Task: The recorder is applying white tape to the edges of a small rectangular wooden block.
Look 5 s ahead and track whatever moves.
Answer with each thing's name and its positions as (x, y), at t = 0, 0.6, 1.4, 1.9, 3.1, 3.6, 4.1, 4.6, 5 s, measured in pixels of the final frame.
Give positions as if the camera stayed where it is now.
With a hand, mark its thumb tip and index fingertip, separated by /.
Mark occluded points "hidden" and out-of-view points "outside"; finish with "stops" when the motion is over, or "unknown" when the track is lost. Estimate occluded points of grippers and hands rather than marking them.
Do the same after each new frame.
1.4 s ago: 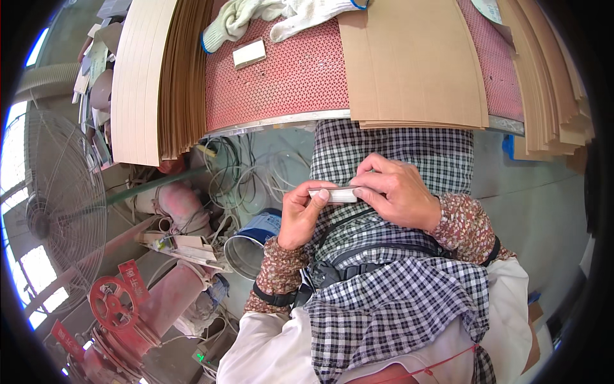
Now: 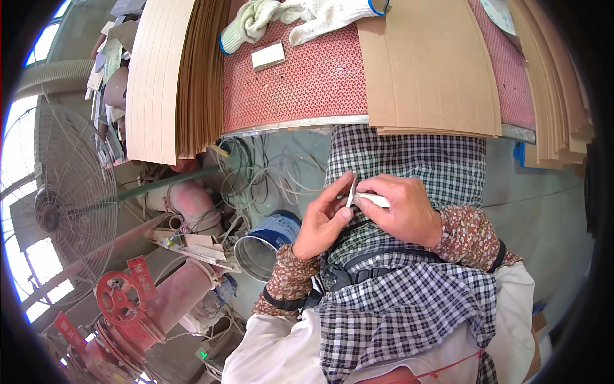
small white-taped wooden block: (351, 191) (348, 185) (345, 180) (339, 177) (354, 183) (351, 193) (342, 188) stops
white tape strip: (372, 200) (358, 198) (359, 190) (357, 183) (375, 179) (372, 190) (365, 194) (378, 189) (383, 188)
left hand: (352, 207)/(351, 174) (329, 185)/(339, 174) (332, 184)/(335, 173) (319, 182)/(327, 169) (338, 179)/(351, 166) (345, 188)/(352, 183) (337, 188)/(342, 184) (327, 185)/(339, 184) (326, 184)/(340, 183)
right hand: (361, 202)/(362, 192) (354, 204)/(352, 193) (354, 196)/(358, 188) (370, 185)/(367, 180) (370, 189)/(364, 184) (359, 200)/(362, 195) (356, 203)/(354, 183) (370, 191)/(367, 184) (370, 190)/(368, 188)

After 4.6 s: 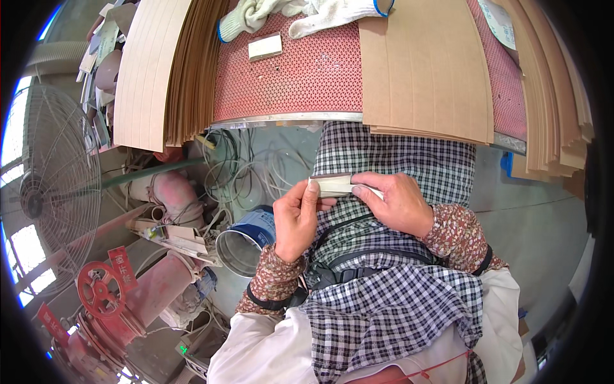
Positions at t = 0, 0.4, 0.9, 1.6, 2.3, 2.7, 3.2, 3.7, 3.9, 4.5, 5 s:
small white-taped wooden block: (331, 184) (332, 186) (343, 191) (337, 189) (332, 187) (335, 188) (337, 188) (337, 193) (344, 192) (336, 182) (334, 182)
white tape strip: (366, 189) (371, 189) (374, 193) (355, 195) (367, 192) (370, 189) (378, 186) (377, 194) (373, 192) (352, 191) (370, 187)
left hand: (315, 182)/(327, 182) (314, 181)/(328, 181) (325, 181)/(344, 180) (335, 191)/(340, 195) (317, 184)/(327, 188) (317, 183)/(329, 186) (325, 187)/(335, 185) (324, 182)/(341, 188) (338, 182)/(348, 183) (332, 184)/(334, 188) (319, 178)/(326, 183)
right hand: (358, 190)/(355, 183) (358, 189)/(355, 187) (360, 196)/(354, 195) (342, 201)/(341, 193) (356, 193)/(355, 184) (358, 191)/(357, 186) (363, 191)/(360, 190) (361, 200)/(354, 197) (355, 198)/(350, 196) (342, 195)/(341, 186) (358, 188)/(358, 180)

